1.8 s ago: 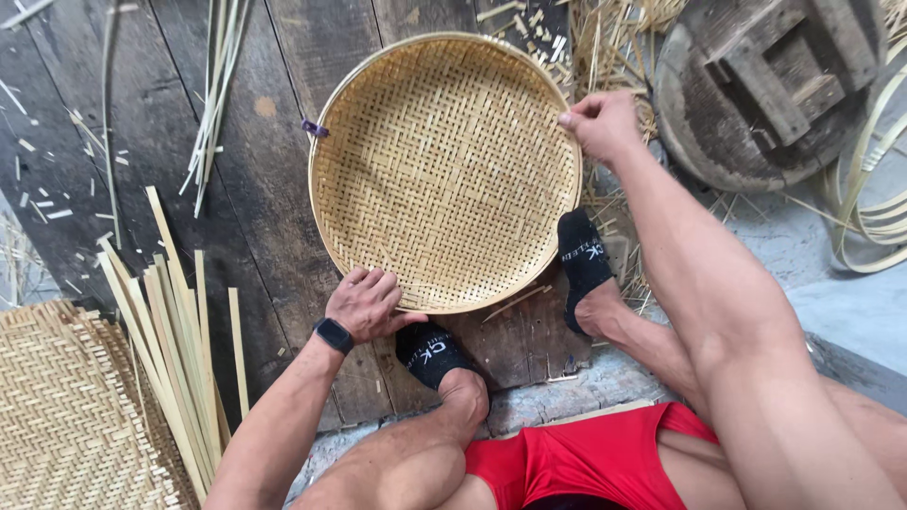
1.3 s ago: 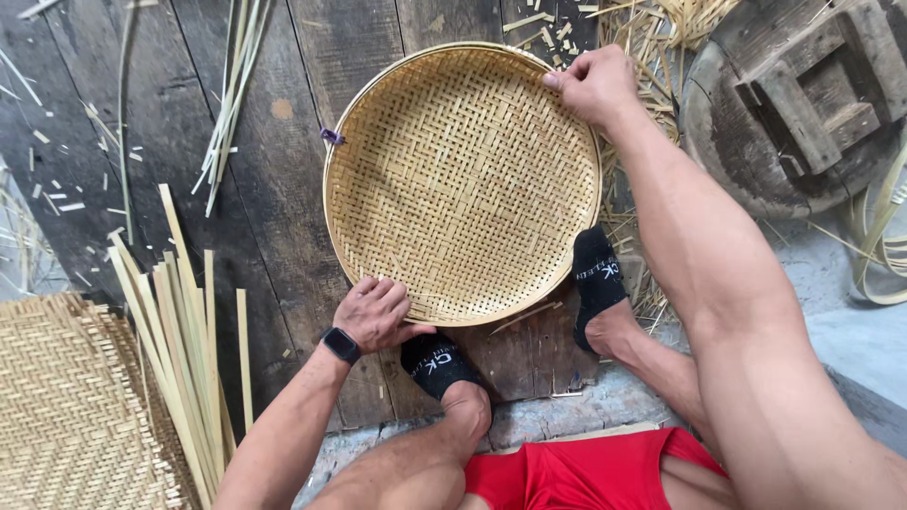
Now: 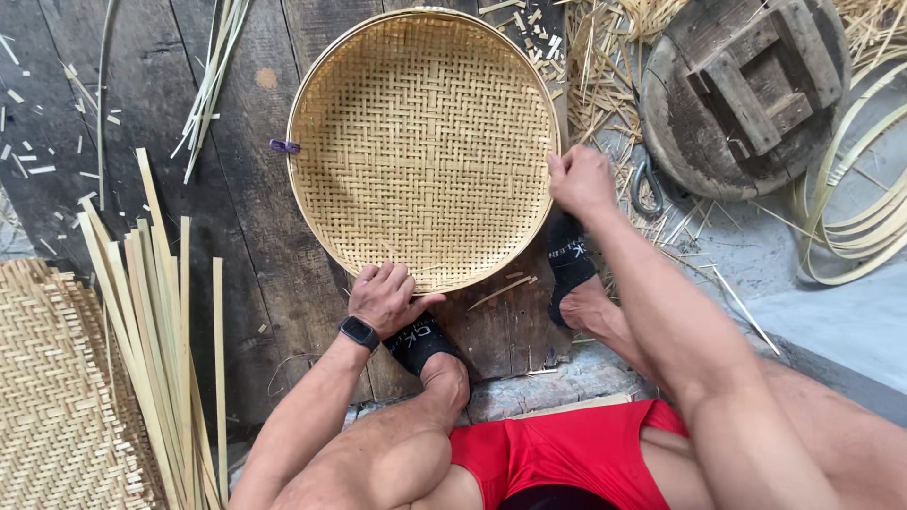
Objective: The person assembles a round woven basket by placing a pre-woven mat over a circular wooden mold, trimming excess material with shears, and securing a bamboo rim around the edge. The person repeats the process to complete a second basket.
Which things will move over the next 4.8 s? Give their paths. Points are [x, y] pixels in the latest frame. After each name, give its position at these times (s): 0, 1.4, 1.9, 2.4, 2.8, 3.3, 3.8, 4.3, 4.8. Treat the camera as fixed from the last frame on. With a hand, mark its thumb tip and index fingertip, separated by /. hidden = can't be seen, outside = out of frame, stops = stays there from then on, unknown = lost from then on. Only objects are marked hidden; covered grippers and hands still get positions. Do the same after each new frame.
round woven bamboo basket: [424, 150] [426, 156] [434, 139] [441, 132] [436, 136] [444, 146] [440, 148] [428, 157] [430, 164]
purple plastic clip: [285, 146] [285, 146] [285, 146] [283, 86] [273, 182] stops
left hand: [437, 297]/[403, 292] [435, 290]/[407, 285] [413, 285]/[394, 272] [416, 286]/[394, 276] [400, 288]/[396, 273] [380, 287]/[366, 272] [393, 293]/[378, 276] [388, 298]/[380, 286] [398, 289]/[391, 282]
right hand: [552, 159]/[567, 168] [486, 280]/[487, 268] [404, 201]/[382, 160] [302, 93]/[289, 81] [392, 291]/[395, 260] [395, 295]/[407, 289] [414, 300]/[415, 284] [459, 292]/[443, 282] [454, 291]/[449, 282]

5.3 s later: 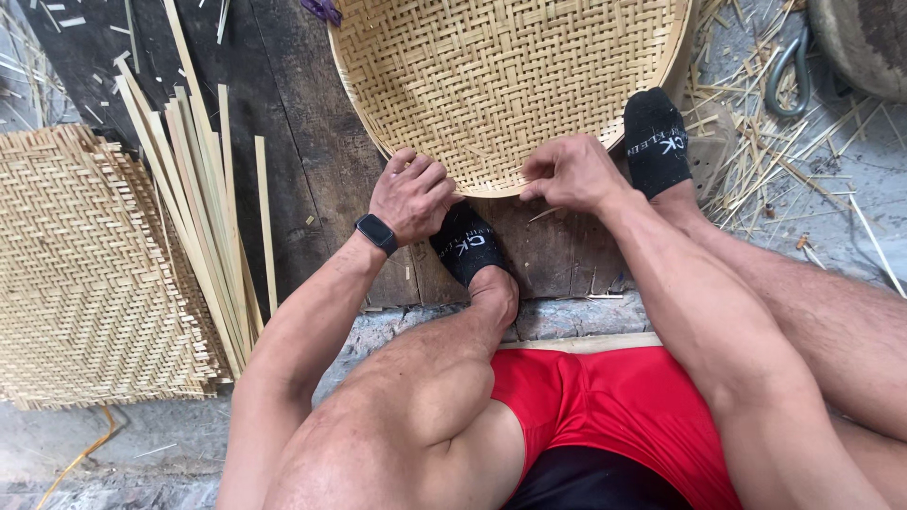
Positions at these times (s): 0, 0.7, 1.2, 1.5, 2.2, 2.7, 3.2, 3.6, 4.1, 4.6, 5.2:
round woven bamboo basket: [507, 50] [517, 26] [529, 23] [527, 24] [529, 40] [526, 36] [524, 24] [514, 39] [512, 59] [510, 60] [516, 12]
left hand: [459, 195]/[445, 187] [444, 196]/[436, 172] [452, 192]/[433, 179] [451, 185]/[432, 167] [444, 193]/[426, 178] [443, 185]/[430, 168] [443, 177]/[425, 160] [437, 178]/[420, 165] [437, 175]/[435, 163] [434, 177]/[430, 163] [454, 199]/[450, 183]
right hand: [526, 196]/[529, 176] [471, 199]/[482, 189] [473, 196]/[484, 194] [474, 190]/[483, 187] [470, 200]/[477, 195] [467, 194]/[475, 187] [464, 191]/[475, 183] [489, 191]/[487, 183] [488, 194]/[492, 186] [487, 200]/[511, 175] [470, 208]/[481, 179]

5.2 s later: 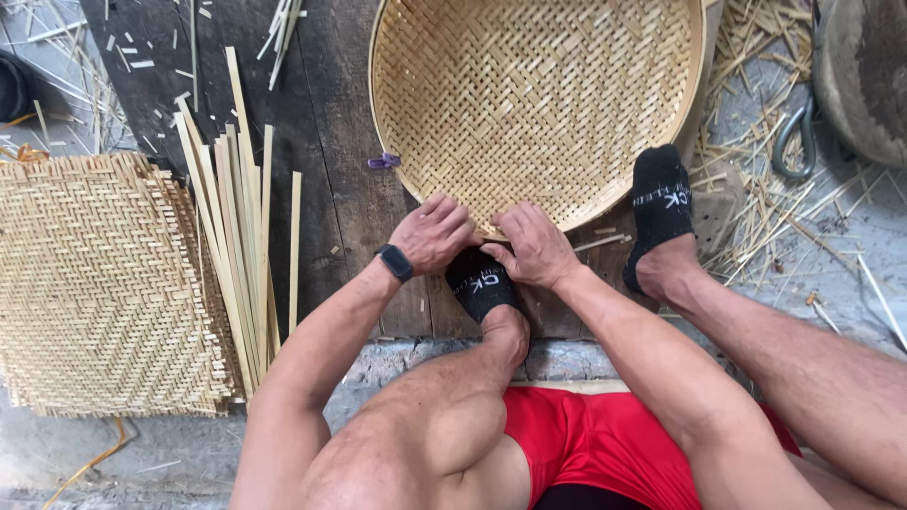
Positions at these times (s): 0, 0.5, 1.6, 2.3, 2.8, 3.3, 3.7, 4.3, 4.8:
round woven bamboo basket: [537, 78] [543, 77] [537, 105] [535, 125] [536, 123] [535, 116] [534, 114] [526, 107] [527, 102]
left hand: [470, 240]/[468, 225] [477, 234]/[460, 225] [465, 226]/[458, 215] [456, 220]/[460, 215] [451, 219]/[454, 209] [451, 209]/[443, 209] [451, 209]/[448, 211] [426, 186]/[413, 185] [445, 194]/[449, 204]
right hand: [486, 251]/[497, 223] [489, 244]/[495, 240] [486, 238]/[493, 233] [490, 234]/[493, 231] [484, 230]/[494, 229] [480, 240]/[493, 233] [497, 248]/[503, 233] [512, 242]/[526, 219] [515, 228]/[534, 217]

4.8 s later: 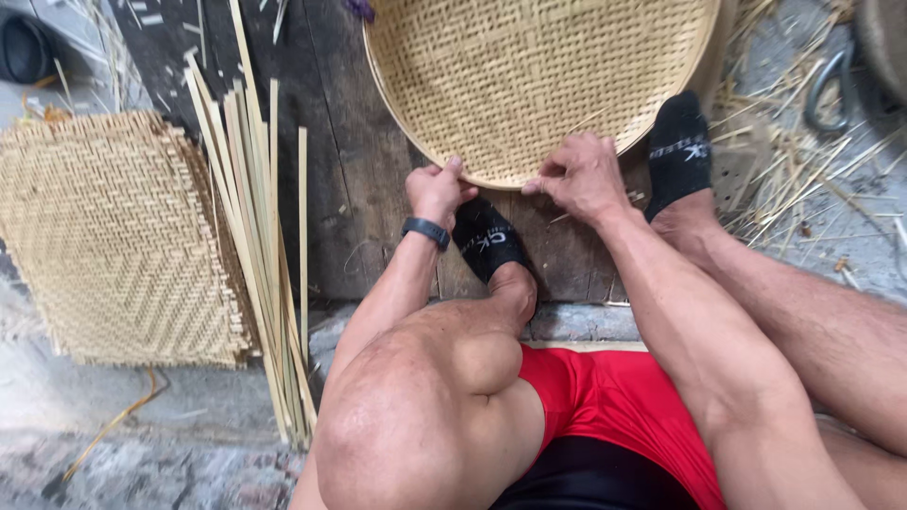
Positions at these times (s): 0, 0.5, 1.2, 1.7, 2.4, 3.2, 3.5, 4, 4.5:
round woven bamboo basket: [539, 50] [530, 42] [512, 33] [528, 17] [505, 14] [504, 35] [505, 26] [512, 60] [513, 59]
left hand: [455, 155]/[460, 166] [484, 165]/[483, 169] [514, 174]/[503, 172] [505, 169]/[481, 170] [405, 179]/[407, 153] [529, 187]/[549, 161] [479, 157]/[466, 129] [386, 98]/[368, 127] [388, 81]/[368, 110]
right hand: [525, 187]/[546, 175] [569, 157]/[571, 157] [559, 164]/[571, 152] [564, 158]/[576, 148] [651, 152]/[648, 125] [591, 164]/[593, 137] outside [647, 13]/[673, 26] [653, 1]/[676, 20]

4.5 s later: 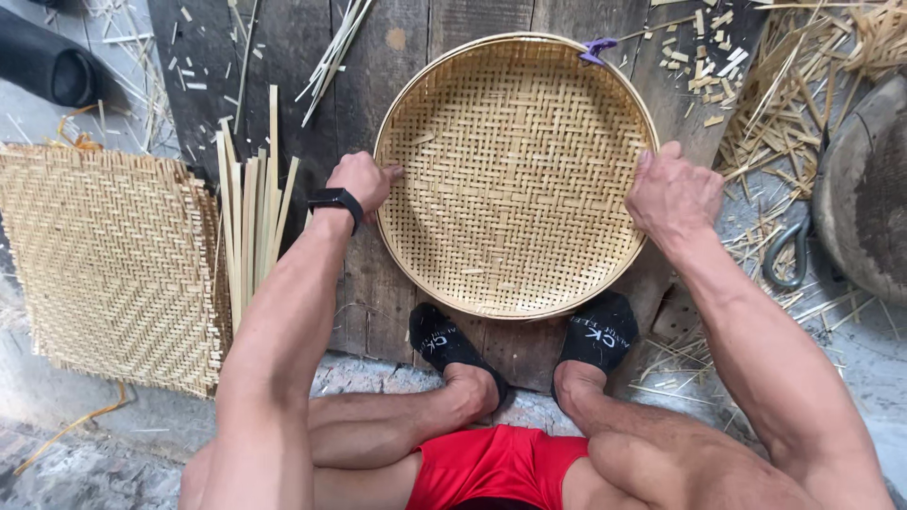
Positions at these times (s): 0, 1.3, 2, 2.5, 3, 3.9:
round woven bamboo basket: [516, 176] [512, 191] [497, 186] [497, 163] [539, 117] [558, 137]
purple plastic clip: [597, 51] [727, 138] [662, 245] [638, 233] [666, 189] [643, 254]
left hand: [401, 170]/[379, 188] [486, 61]/[492, 47] [533, 56]/[518, 45] [536, 297]/[565, 269] [424, 185]/[419, 176] [430, 197]/[428, 194]
right hand: [645, 151]/[663, 169] [756, 120]/[750, 129] [668, 227]/[667, 217] [653, 211]/[643, 208] [656, 181]/[676, 179] [633, 231]/[647, 225]

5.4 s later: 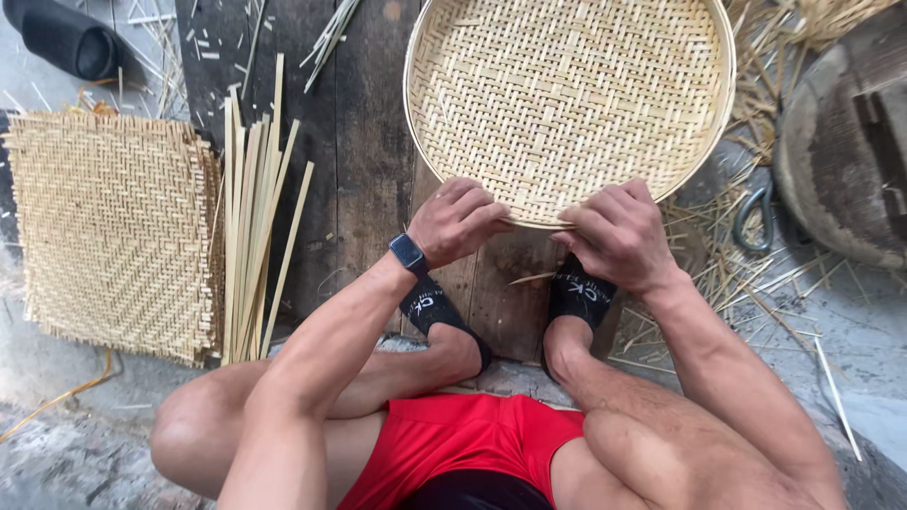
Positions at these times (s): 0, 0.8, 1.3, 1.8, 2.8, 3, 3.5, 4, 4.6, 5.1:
round woven bamboo basket: [570, 78] [547, 112] [545, 126] [550, 129] [531, 127] [533, 129] [539, 128] [534, 135] [529, 143] [524, 145]
left hand: [502, 226]/[504, 207] [439, 141]/[401, 110] [428, 149]/[407, 143] [417, 87]/[420, 101] [387, 127]/[393, 130] [398, 124]/[401, 123] [407, 116]/[392, 93] [423, 78]/[417, 63] [408, 98]/[394, 95] [379, 125]/[400, 137]
right hand: [558, 237]/[571, 217] [658, 163]/[683, 162] [665, 156]/[675, 171] [661, 168]/[679, 178] [635, 190]/[650, 182] [635, 183]/[647, 189] [638, 182]/[649, 187] [638, 177]/[648, 184] [627, 204]/[633, 201] [649, 195]/[641, 195]

